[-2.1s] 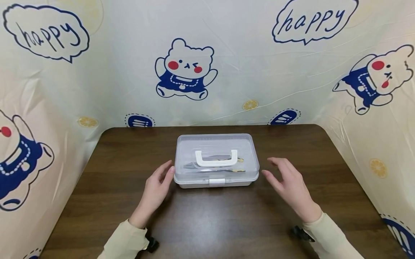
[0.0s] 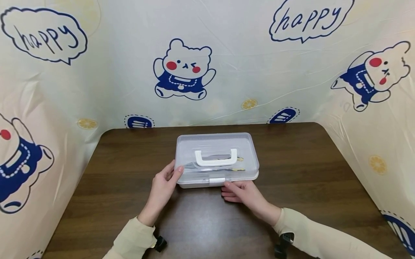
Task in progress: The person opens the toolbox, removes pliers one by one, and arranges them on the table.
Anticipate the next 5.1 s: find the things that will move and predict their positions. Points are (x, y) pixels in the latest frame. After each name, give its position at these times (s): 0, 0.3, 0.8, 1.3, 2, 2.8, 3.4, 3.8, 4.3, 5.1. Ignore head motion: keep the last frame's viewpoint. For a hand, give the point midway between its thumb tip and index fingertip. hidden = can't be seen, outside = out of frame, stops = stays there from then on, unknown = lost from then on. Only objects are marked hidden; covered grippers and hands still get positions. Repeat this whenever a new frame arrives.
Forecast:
right hand: (218, 187) (217, 184) (216, 185) (215, 186) (217, 198) (218, 194) (235, 190) (248, 184) (247, 167) (249, 168)

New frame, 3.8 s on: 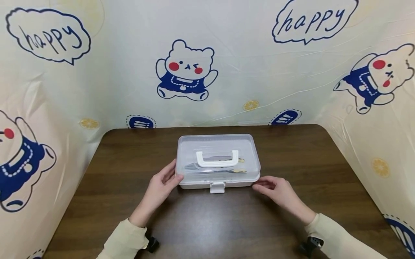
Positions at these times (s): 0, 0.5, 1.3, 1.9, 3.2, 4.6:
white plastic toolbox with clear lid: (218, 162) (218, 162) (218, 163) (217, 167) (217, 171) (217, 165)
left hand: (173, 168) (174, 169) (174, 171) (170, 170) (167, 151) (167, 136)
right hand: (249, 186) (248, 168) (250, 169) (253, 168) (257, 149) (254, 134)

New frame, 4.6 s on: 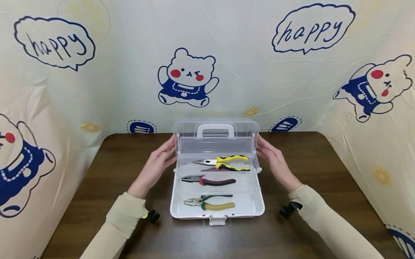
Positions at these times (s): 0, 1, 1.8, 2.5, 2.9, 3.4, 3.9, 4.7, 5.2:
yellow and black needle-nose pliers: (221, 163) (221, 163) (221, 163) (221, 163) (221, 163) (221, 163) (221, 163) (221, 163) (222, 143)
left hand: (168, 141) (170, 142) (171, 146) (172, 148) (173, 148) (172, 152) (170, 164) (171, 183) (171, 183)
right hand: (254, 140) (250, 136) (247, 140) (246, 143) (246, 143) (248, 144) (252, 149) (234, 141) (217, 143)

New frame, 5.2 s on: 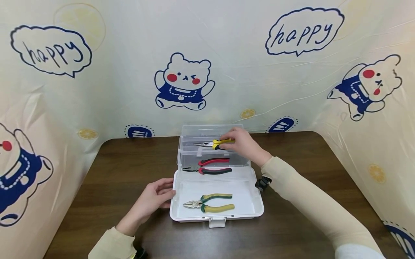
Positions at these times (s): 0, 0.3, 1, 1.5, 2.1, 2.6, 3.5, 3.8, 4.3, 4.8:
yellow and black needle-nose pliers: (217, 145) (218, 145) (219, 142) (237, 135) (269, 142) (290, 147) (314, 158) stops
right hand: (214, 145) (213, 146) (215, 143) (233, 138) (266, 144) (287, 150) (311, 160) stops

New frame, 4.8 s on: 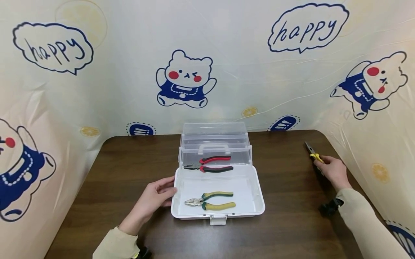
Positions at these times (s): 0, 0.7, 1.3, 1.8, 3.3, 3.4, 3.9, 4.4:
right hand: (313, 159) (308, 153) (286, 150) (265, 150) (207, 164) stops

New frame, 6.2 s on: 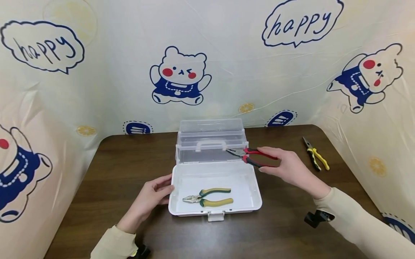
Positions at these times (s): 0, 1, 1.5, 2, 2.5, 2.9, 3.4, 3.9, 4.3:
red and black pliers: (251, 157) (290, 152) (296, 153) stops
right hand: (254, 160) (288, 156) (293, 157) (291, 158) (292, 157) (287, 157) (266, 159) (247, 171) (236, 181)

